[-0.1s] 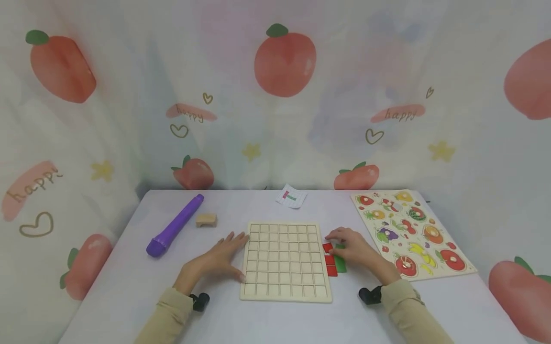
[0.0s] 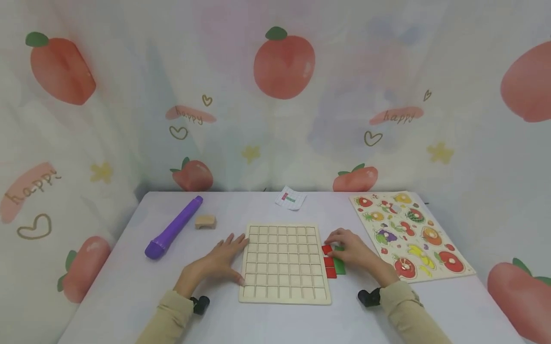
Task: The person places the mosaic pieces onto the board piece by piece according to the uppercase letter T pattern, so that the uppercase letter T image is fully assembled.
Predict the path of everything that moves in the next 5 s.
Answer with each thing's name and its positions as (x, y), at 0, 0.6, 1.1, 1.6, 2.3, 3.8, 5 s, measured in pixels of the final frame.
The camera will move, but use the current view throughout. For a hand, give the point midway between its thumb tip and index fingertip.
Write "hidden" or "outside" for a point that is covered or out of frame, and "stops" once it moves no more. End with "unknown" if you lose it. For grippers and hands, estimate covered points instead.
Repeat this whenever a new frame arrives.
red square mosaic tile: (327, 249) (327, 246) (311, 239) (297, 237) (278, 236) (273, 238) (273, 238)
right hand: (335, 248) (335, 245) (320, 234) (308, 235) (289, 235) (302, 240) (336, 255)

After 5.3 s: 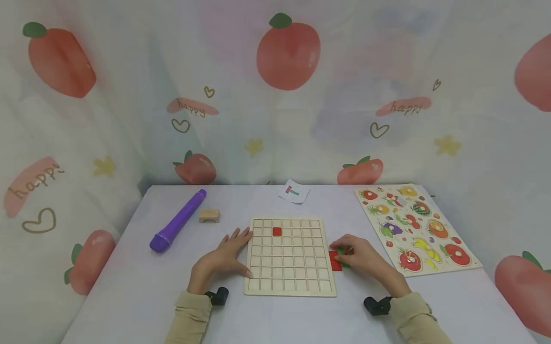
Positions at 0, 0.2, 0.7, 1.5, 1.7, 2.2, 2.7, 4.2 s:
red square mosaic tile: (334, 255) (334, 255) (334, 254) (320, 243) (313, 237) (298, 233) (291, 230) (287, 231)
right hand: (342, 252) (342, 253) (342, 253) (329, 238) (323, 234) (309, 232) (301, 228) (298, 230)

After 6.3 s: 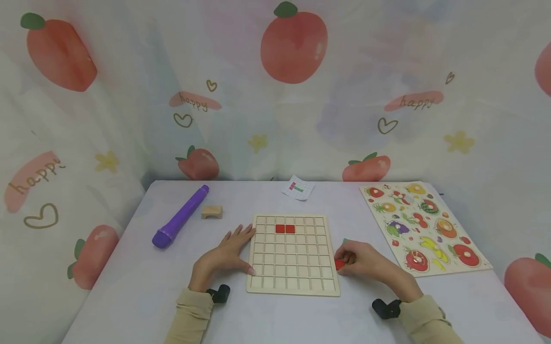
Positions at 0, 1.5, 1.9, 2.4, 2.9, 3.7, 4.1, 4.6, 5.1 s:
red square mosaic tile: (340, 265) (337, 255) (330, 247) (317, 237) (307, 229) (300, 228) stops
right hand: (345, 264) (341, 251) (337, 241) (326, 231) (318, 226) (311, 227) (312, 227) (320, 229) (340, 234)

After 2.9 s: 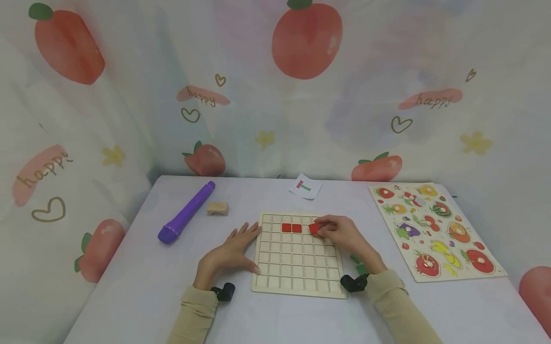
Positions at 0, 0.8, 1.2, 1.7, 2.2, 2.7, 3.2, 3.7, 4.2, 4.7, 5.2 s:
green square mosaic tile: (355, 243) (355, 243) (355, 243) (355, 243) (355, 243) (355, 243) (355, 244) (356, 247) (348, 239) (330, 234) (316, 232)
right hand: (326, 227) (319, 227) (319, 227) (328, 229) (349, 236) (361, 240) (365, 243) (364, 245) (356, 235) (341, 231) (327, 231)

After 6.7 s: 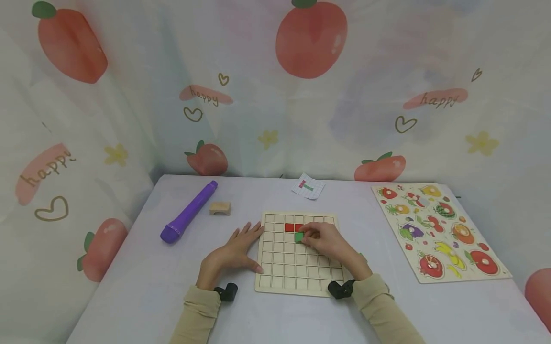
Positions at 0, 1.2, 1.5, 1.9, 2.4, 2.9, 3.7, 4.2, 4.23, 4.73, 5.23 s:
green square mosaic tile: (361, 259) (361, 259) (361, 259) (361, 259) (361, 259) (363, 257) (364, 258) (358, 254) (357, 254) (342, 251) (325, 244)
right hand: (311, 236) (320, 239) (332, 244) (348, 251) (358, 257) (365, 257) (371, 257) (365, 251) (364, 251) (350, 244) (335, 242)

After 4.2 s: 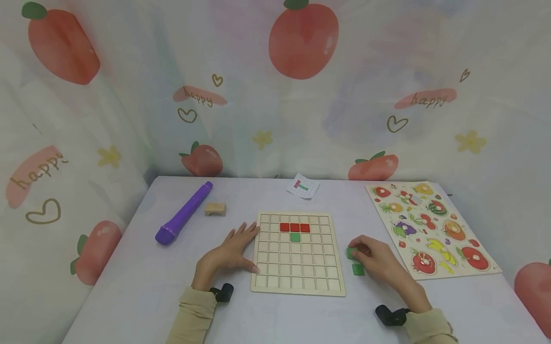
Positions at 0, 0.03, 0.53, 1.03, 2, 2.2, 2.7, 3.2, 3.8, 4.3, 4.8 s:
green square mosaic tile: (352, 252) (351, 252) (337, 250) (320, 243) (298, 247) stops
right hand: (359, 250) (359, 249) (345, 243) (330, 241) (309, 246) (307, 246) (307, 247) (319, 249) (352, 254) (367, 269) (366, 268)

